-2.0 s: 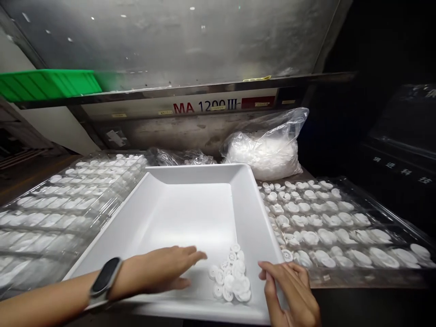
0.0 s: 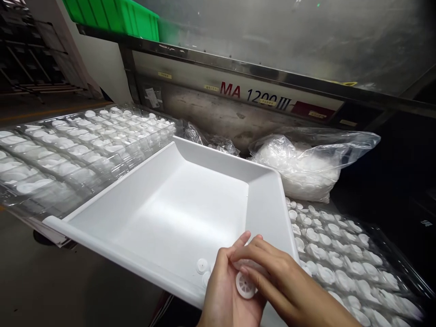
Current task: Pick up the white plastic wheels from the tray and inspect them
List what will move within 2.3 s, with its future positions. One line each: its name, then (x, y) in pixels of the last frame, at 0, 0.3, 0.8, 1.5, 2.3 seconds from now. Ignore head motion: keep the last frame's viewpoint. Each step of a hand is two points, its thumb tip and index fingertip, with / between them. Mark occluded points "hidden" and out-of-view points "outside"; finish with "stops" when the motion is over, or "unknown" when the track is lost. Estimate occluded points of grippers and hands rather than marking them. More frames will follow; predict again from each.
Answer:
handful of white plastic wheels: (246, 283) (242, 261) (244, 264) (250, 265) (255, 270)
left hand: (238, 241)/(248, 232) (235, 241)/(242, 230) (235, 242)/(246, 230) (234, 244)/(248, 233) (243, 248)/(253, 239)
right hand: (243, 269)/(227, 269) (254, 248)/(243, 240) (254, 241)/(243, 237) (272, 235)/(265, 233) (270, 278)/(267, 260)

